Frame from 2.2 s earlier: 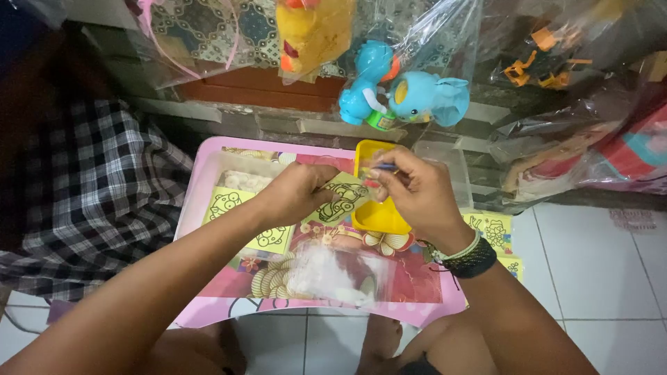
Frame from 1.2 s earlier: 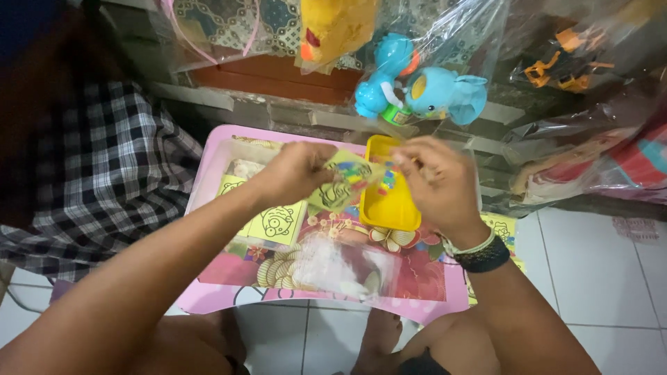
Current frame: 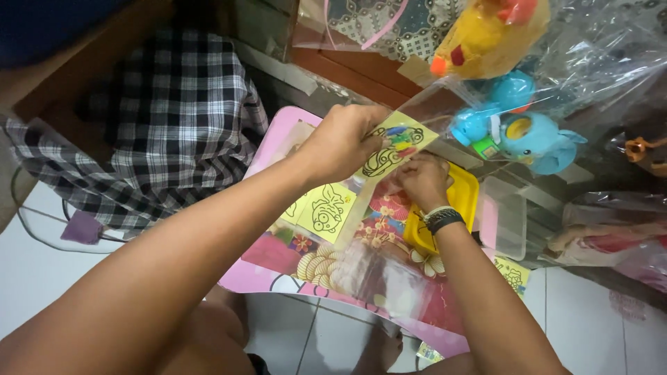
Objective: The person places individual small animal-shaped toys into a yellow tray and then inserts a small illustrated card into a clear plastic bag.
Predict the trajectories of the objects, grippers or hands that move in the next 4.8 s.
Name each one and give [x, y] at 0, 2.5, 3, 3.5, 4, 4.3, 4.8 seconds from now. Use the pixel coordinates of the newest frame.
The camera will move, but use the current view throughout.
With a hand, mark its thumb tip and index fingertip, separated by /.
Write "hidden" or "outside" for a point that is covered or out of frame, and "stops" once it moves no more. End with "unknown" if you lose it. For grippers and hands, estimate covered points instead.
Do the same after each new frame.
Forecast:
clear bag with yellow vehicle card: [394, 146] [442, 186] [455, 201] [448, 210] [448, 210] [448, 208] [457, 206]
bunch of small colorful pieces: [397, 139] [450, 175] [466, 195] [444, 221] [441, 228] [439, 224] [443, 222]
left hand: [386, 146]/[387, 141] [431, 191]/[434, 187] [444, 199]/[444, 197] [457, 184]/[461, 189] [454, 178]/[462, 177] [454, 172]/[461, 172] [462, 192]/[484, 164]
right hand: [397, 175]/[399, 171] [463, 342]/[455, 288] [498, 198]/[499, 189] [483, 200]/[487, 186] [488, 186]/[484, 181] [488, 186]/[480, 186] [502, 178]/[491, 180]

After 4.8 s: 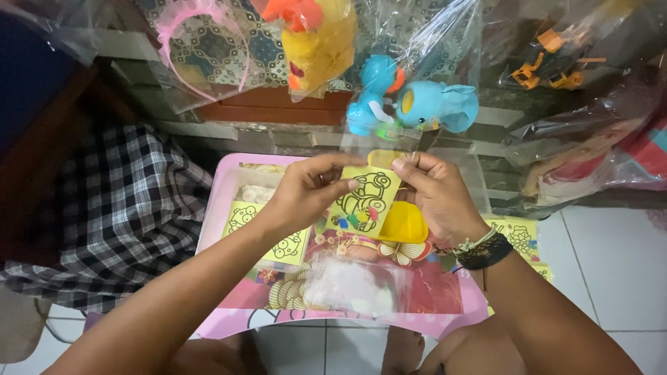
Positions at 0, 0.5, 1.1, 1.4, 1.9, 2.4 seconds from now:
bunch of small colorful pieces: [356, 219] [354, 209] [354, 205] [353, 205] [358, 210] [361, 206]
left hand: [357, 187]/[363, 158] [352, 179]/[360, 150] [351, 183]/[357, 156] [345, 185]/[352, 167] [344, 184]/[349, 172] [344, 188]/[350, 180]
right hand: [397, 163]/[392, 168] [394, 176]/[399, 152] [389, 177]/[391, 159] [390, 179]/[389, 165] [393, 182]/[392, 173] [394, 186]/[393, 179]

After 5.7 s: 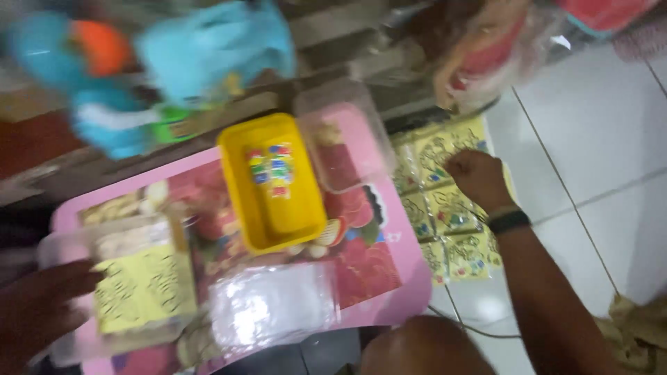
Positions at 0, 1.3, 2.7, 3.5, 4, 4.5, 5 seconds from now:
small clear plastic bag: hidden [264, 286] [185, 254] [165, 251] [158, 309] [176, 287] [163, 256]
clear plastic card container: [120, 283] [170, 246] [123, 276] stops
left hand: [83, 317]/[102, 286] [95, 274]/[92, 248] [158, 288]/[184, 247] [175, 264]/[176, 245] [160, 299]/[182, 267] [177, 294]/[198, 256] [161, 263]/[172, 253]
right hand: [452, 167]/[450, 166] [279, 274]/[270, 259] [192, 224]/[197, 218] [164, 259]/[139, 194] [155, 312]/[134, 309] [154, 284]/[167, 279] [176, 263]/[180, 257]

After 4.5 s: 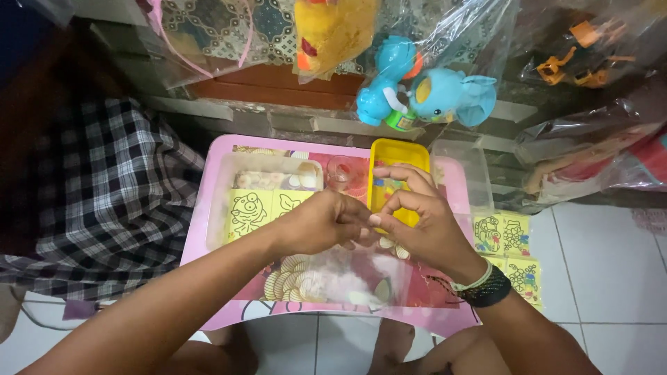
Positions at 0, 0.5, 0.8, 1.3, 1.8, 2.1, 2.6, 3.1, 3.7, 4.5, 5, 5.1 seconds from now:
yellow fish card: [291, 204] [291, 204] [291, 204] [277, 230] [258, 237] [259, 237] [269, 236] [276, 233] [376, 204] [481, 152] [436, 165] [424, 171]
small clear plastic bag: [369, 231] [362, 207] [325, 181] [281, 133] [279, 140] [270, 145] [273, 147] [277, 134] [310, 154] [363, 183] [371, 197] [371, 199]
left hand: [365, 236]/[374, 220] [356, 212]/[364, 209] [311, 181]/[319, 170] [267, 168]/[268, 161] [263, 175]/[265, 166] [254, 176]/[256, 172] [257, 178]/[260, 169] [261, 169]/[262, 160] [292, 171]/[291, 168] [350, 198]/[352, 196] [357, 203]/[372, 186] [357, 207]/[371, 190]
right hand: [370, 220]/[379, 222] [374, 216]/[378, 214] [373, 203]/[368, 189] [300, 240]/[300, 203] [282, 248]/[297, 209] [283, 252]/[291, 201] [289, 250]/[291, 198] [302, 216]/[300, 207] [383, 195]/[391, 191] [476, 163]/[486, 157] [444, 164]/[451, 161] [436, 168]/[441, 163]

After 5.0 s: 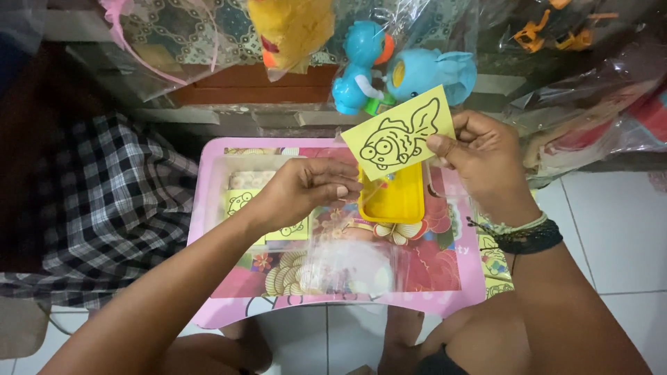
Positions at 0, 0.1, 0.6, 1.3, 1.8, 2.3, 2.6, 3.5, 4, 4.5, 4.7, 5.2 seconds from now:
yellow fish card: [399, 133] [389, 141] [359, 176] [337, 198] [308, 185] [302, 179] [310, 173] [336, 193] [338, 202] [339, 198] [339, 195] [316, 167]
small clear plastic bag: [357, 182] [357, 184] [349, 194] [337, 198] [310, 173] [305, 168] [312, 162] [343, 189] [342, 196] [341, 192] [341, 190] [320, 160]
bunch of small colorful pieces: hidden hidden hidden hidden [373, 180] [385, 174] [427, 155] [382, 159] [371, 175] [346, 204] [346, 208] [316, 181]
left hand: [343, 190]/[358, 171] [343, 193]/[356, 175] [346, 200]/[348, 192] [338, 188]/[344, 175] [304, 181]/[310, 175] [300, 175]/[304, 169] [304, 170]/[308, 161] [330, 195]/[338, 182] [338, 200]/[348, 183] [340, 192]/[351, 171] [340, 194]/[350, 174] [306, 171]/[311, 166]
right hand: [425, 139]/[432, 135] [417, 145]/[422, 138] [389, 160]/[385, 148] [363, 168]/[361, 163] [380, 178]/[373, 166] [392, 175]/[386, 170] [427, 162]/[421, 152] [387, 157]/[378, 151] [367, 182]/[357, 167] [364, 176]/[354, 168] [366, 174]/[354, 169] [375, 155]/[370, 154]

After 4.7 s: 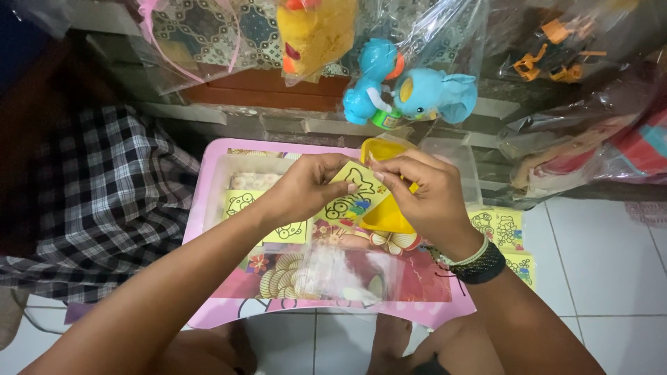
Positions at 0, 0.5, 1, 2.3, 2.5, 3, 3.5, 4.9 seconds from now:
yellow fish card: [352, 194] [330, 164] [315, 153] [321, 134] [336, 129] [357, 149] [365, 165] [379, 181]
small clear plastic bag: [355, 189] [335, 158] [320, 141] [326, 121] [341, 115] [364, 138] [372, 161] [385, 173]
bunch of small colorful pieces: [359, 206] [329, 179] [316, 169] [322, 152] [335, 145] [353, 163] [362, 176] [384, 193]
thin wooden stick: hidden hidden hidden hidden [360, 155] [426, 162] [410, 157] hidden
left hand: [353, 193]/[364, 174] [320, 167]/[325, 163] [310, 157]/[313, 149] [311, 137]/[318, 126] [325, 129]/[331, 118] [345, 150]/[349, 146] [361, 170]/[360, 165] [372, 183]/[382, 174]
right hand: [382, 175]/[372, 169] [392, 158]/[387, 156] [351, 176]/[350, 173] [341, 156]/[342, 156] [350, 155]/[349, 149] [436, 158]/[441, 149] [420, 159]/[417, 156] [409, 160]/[404, 156]

